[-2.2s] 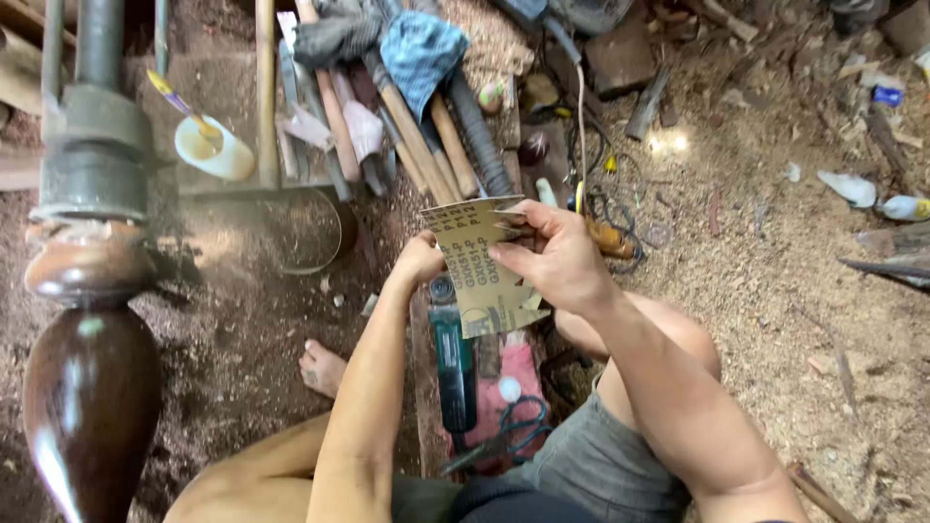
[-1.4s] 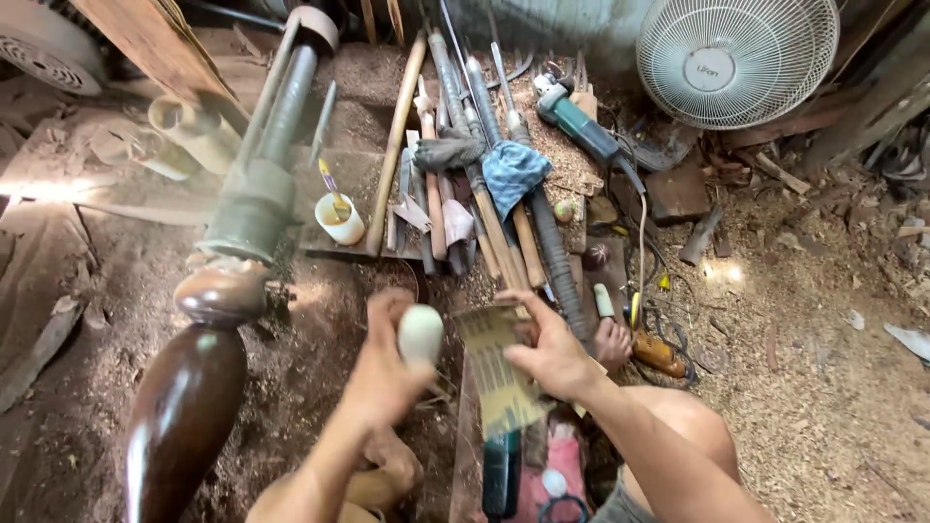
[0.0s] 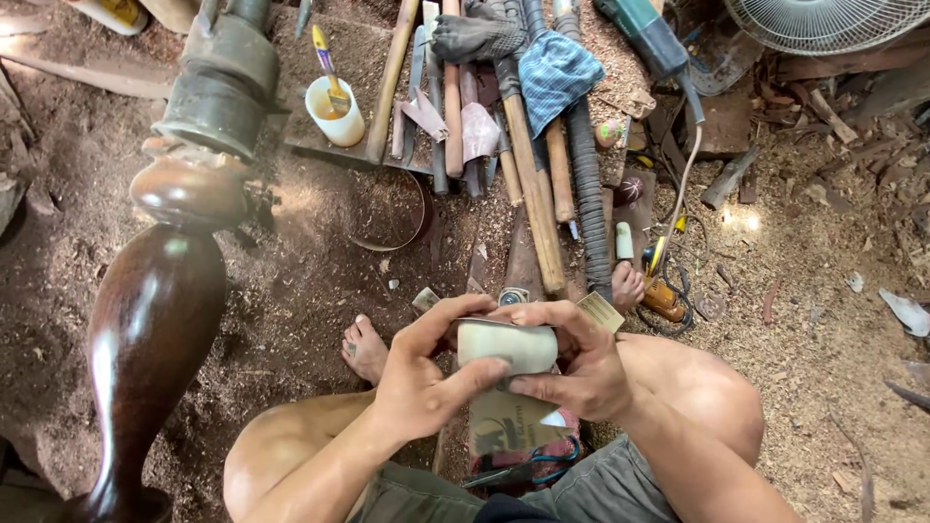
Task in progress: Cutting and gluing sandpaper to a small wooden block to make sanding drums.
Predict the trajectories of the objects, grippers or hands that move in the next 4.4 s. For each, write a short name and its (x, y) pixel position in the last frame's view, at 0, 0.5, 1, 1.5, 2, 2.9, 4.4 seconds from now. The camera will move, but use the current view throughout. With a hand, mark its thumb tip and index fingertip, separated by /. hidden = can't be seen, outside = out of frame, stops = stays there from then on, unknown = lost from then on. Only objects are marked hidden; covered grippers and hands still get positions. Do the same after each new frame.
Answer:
notched sandpaper sheet: (511, 407) (500, 394) (507, 382) (511, 400) (501, 398) (504, 411) (514, 410)
large white rounded cylindrical block: (507, 349) (498, 349) (504, 409) (499, 420) hidden hidden hidden
left hand: (502, 370)/(487, 305) (501, 367)/(487, 318) (528, 442)/(490, 379) (499, 440)/(483, 393) (502, 433)/(489, 405) (510, 441)/(497, 425) (512, 434)/(482, 408)
right hand: (523, 392)/(521, 324) (519, 406)/(515, 394) (529, 424)/(567, 395) (561, 429)/(526, 381) (569, 434)/(520, 383) (519, 446)/(516, 430) (505, 451)/(516, 389)

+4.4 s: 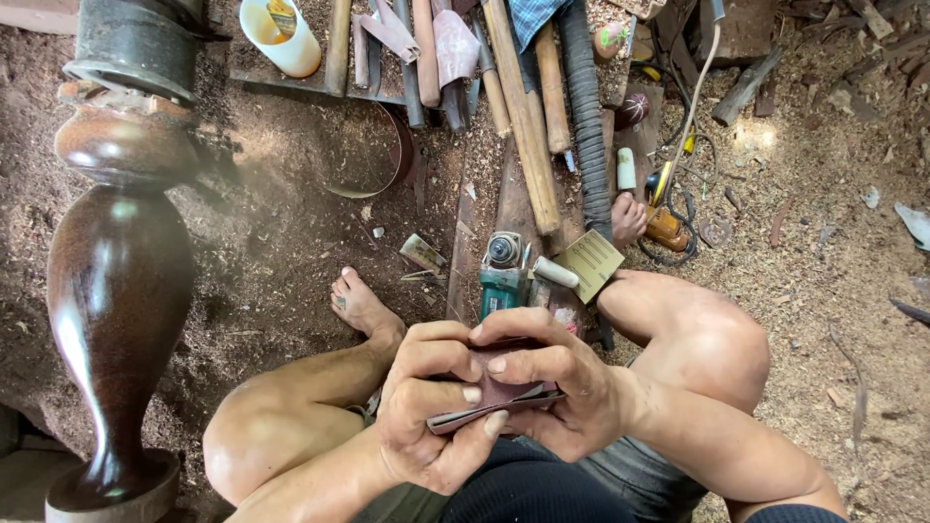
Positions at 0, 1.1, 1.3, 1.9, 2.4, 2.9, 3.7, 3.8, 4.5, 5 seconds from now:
notched sandpaper sheet: (501, 386) (498, 382) (490, 374) (521, 337) (499, 341) (504, 368) (497, 376) (499, 376) (491, 377) (498, 394)
left hand: (501, 410)/(466, 392) (508, 416)/(491, 399) (506, 442)/(487, 379) (468, 350)/(505, 299) (491, 430)/(468, 287) (502, 409)/(476, 346) (520, 412)/(511, 396) (524, 411)/(512, 394) (518, 417)/(487, 348) (534, 435)/(519, 419)
right hand: (494, 427)/(502, 367) (517, 422)/(507, 413) (520, 400)/(511, 383) (555, 320)/(546, 306) (550, 333)/(540, 320) (566, 469)/(509, 350) (527, 421)/(526, 406) (529, 416)/(528, 403) (533, 404)/(531, 391) (541, 434)/(535, 424)

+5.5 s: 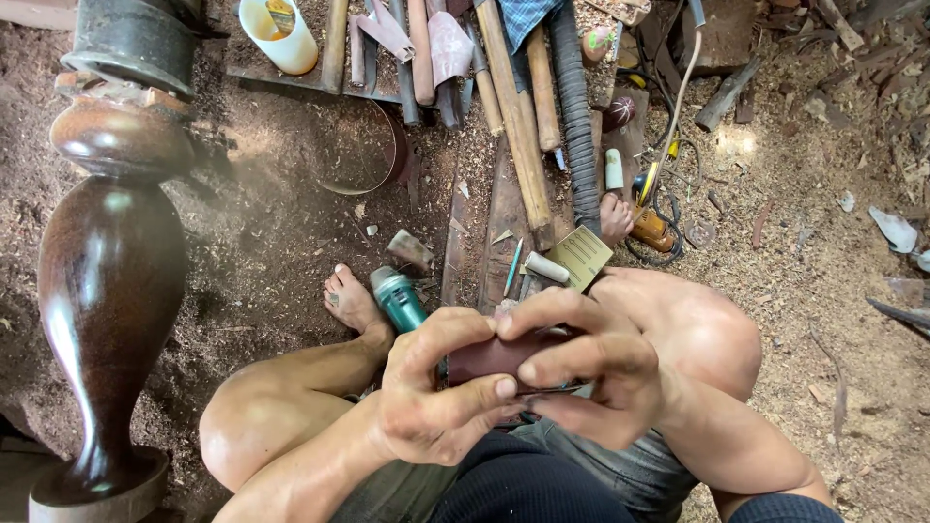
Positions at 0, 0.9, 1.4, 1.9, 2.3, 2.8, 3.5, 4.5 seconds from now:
notched sandpaper sheet: (497, 359) (500, 320) (492, 324) (497, 280) (505, 277) (475, 273) (397, 217) (337, 228)
large white rounded cylindrical block: hidden hidden hidden (497, 318) (508, 318) (491, 317) (431, 275) (384, 272)
small plastic glue bottle: hidden hidden hidden hidden (538, 364) (547, 347) (552, 337) (512, 326)
left hand: (524, 407)/(511, 382) (504, 375)/(437, 329) (474, 390)/(453, 239) (481, 365)/(475, 271) (492, 363)/(455, 232) (488, 353)/(463, 231) (433, 297)/(398, 211) (399, 289)/(346, 234)
right hand: (538, 399)/(535, 373) (516, 362)/(510, 263) (504, 366)/(519, 252) (521, 385)/(534, 205) (524, 344)/(547, 204) (512, 361)/(534, 211) (561, 354)/(535, 328) (487, 354)/(505, 291)

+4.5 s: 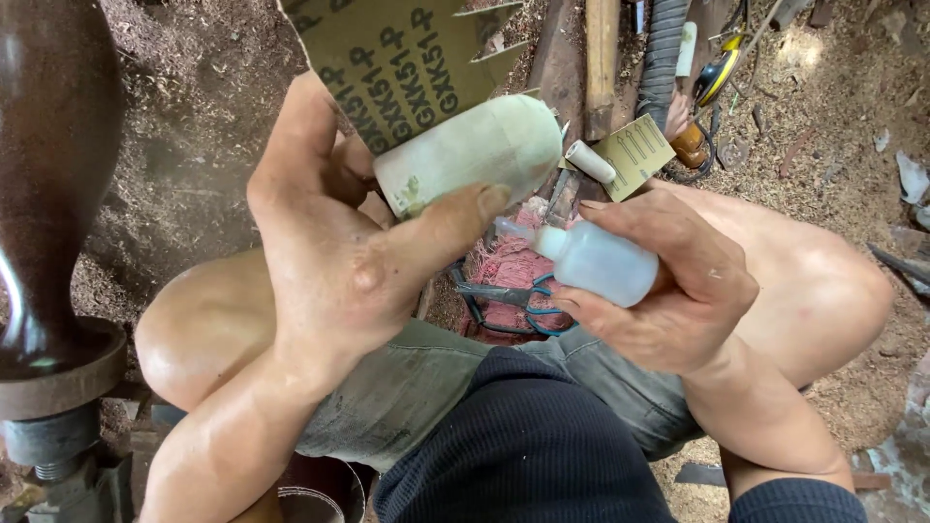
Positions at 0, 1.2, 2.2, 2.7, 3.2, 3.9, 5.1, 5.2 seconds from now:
notched sandpaper sheet: (407, 65) (405, 66) (390, 42) (337, 10) (454, 37) (586, 155) (609, 217) (613, 225)
large white rounded cylindrical block: (469, 157) (473, 158) (465, 151) (425, 144) (493, 197) (579, 291) (640, 326) (640, 332)
small plastic glue bottle: (599, 261) (592, 258) (646, 231) (517, 263) (548, 262) hidden hidden hidden
left hand: (490, 188)/(415, 81) (493, 191)/(423, 80) (479, 181)/(413, 82) (438, 176)/(374, 66) (496, 233)/(457, 110) (587, 317)/(574, 189) (606, 385)/(597, 275) (611, 387)/(601, 282)
right hand: (561, 292)/(606, 214) (555, 300)/(597, 226) (613, 259)/(648, 191) (528, 274)/(510, 253) (577, 266)/(682, 215) (607, 312)/(629, 266) (604, 377)/(690, 274) (612, 393)/(695, 282)

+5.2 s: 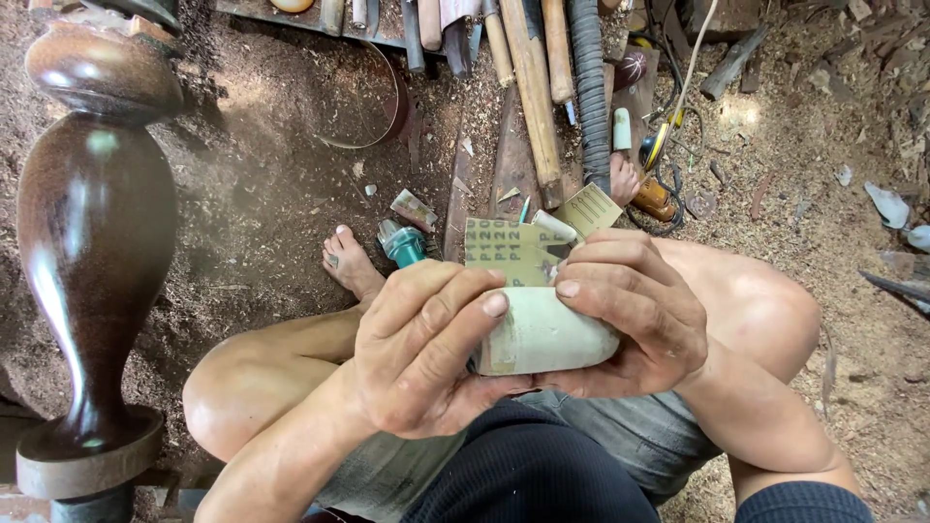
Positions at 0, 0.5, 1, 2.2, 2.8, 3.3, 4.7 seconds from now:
notched sandpaper sheet: (509, 253) (521, 256) (527, 265) (520, 266) (451, 344) (436, 350) (491, 363)
large white rounded cylindrical block: (543, 330) (544, 322) (549, 309) (548, 351) (459, 306) (459, 319) (498, 331)
small plastic glue bottle: hidden hidden hidden hidden hidden (548, 290) (618, 344)
left hand: (533, 379)/(494, 292) (522, 382)/(497, 287) (536, 383)/(495, 270) (523, 433)/(498, 324) (438, 356)/(416, 253) (438, 365)/(444, 265) (478, 378)/(504, 283)
right hand: (542, 388)/(573, 285) (536, 368)/(566, 278) (545, 349)/(568, 263) (564, 417)/(561, 315) (524, 332)/(499, 301) (547, 307)/(530, 285) (591, 375)/(610, 307)

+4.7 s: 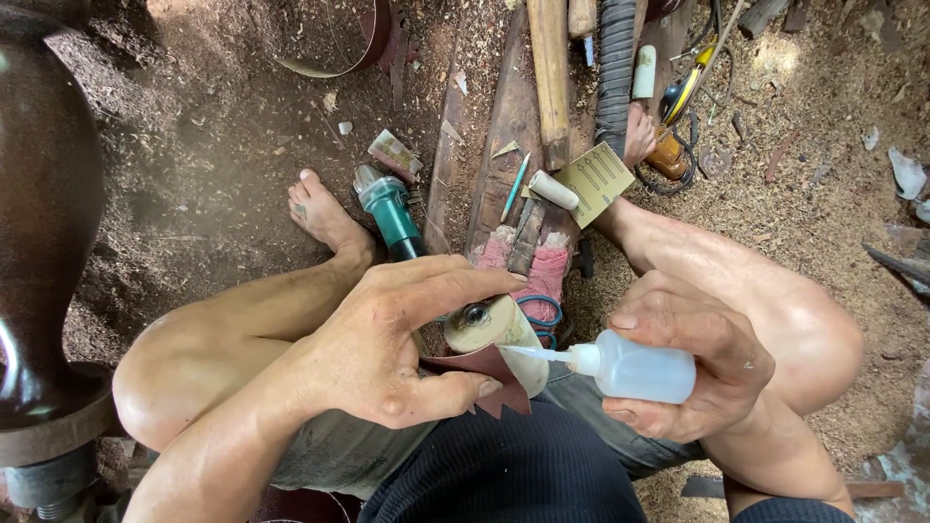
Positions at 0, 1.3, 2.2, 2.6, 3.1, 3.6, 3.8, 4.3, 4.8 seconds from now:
notched sandpaper sheet: (487, 375) (467, 360) (448, 230) (429, 328) (486, 175) (526, 266) (516, 346) (533, 325) (549, 257)
large white rounded cylindrical block: (498, 337) (490, 323) (471, 285) (451, 283) (516, 313) (545, 324) (540, 318) (531, 304) (524, 292)
small plastic glue bottle: (639, 368) (647, 396) (521, 264) (498, 300) hidden hidden hidden hidden hidden
left hand: (471, 388)/(510, 279) (464, 383)/(493, 255) (441, 324)/(426, 229) (419, 328)/(394, 233) (487, 337)/(483, 351) (529, 383)/(503, 188) (511, 335)/(517, 268) (511, 291)/(515, 261) (506, 296)/(508, 254)
right hand: (603, 400)/(637, 325) (608, 421)/(643, 343) (520, 281)/(501, 241) (517, 297)/(475, 275) (626, 326)/(508, 292) (573, 357)/(546, 260) (569, 357)/(544, 275) (586, 334)/(556, 254) (532, 329)/(551, 224)

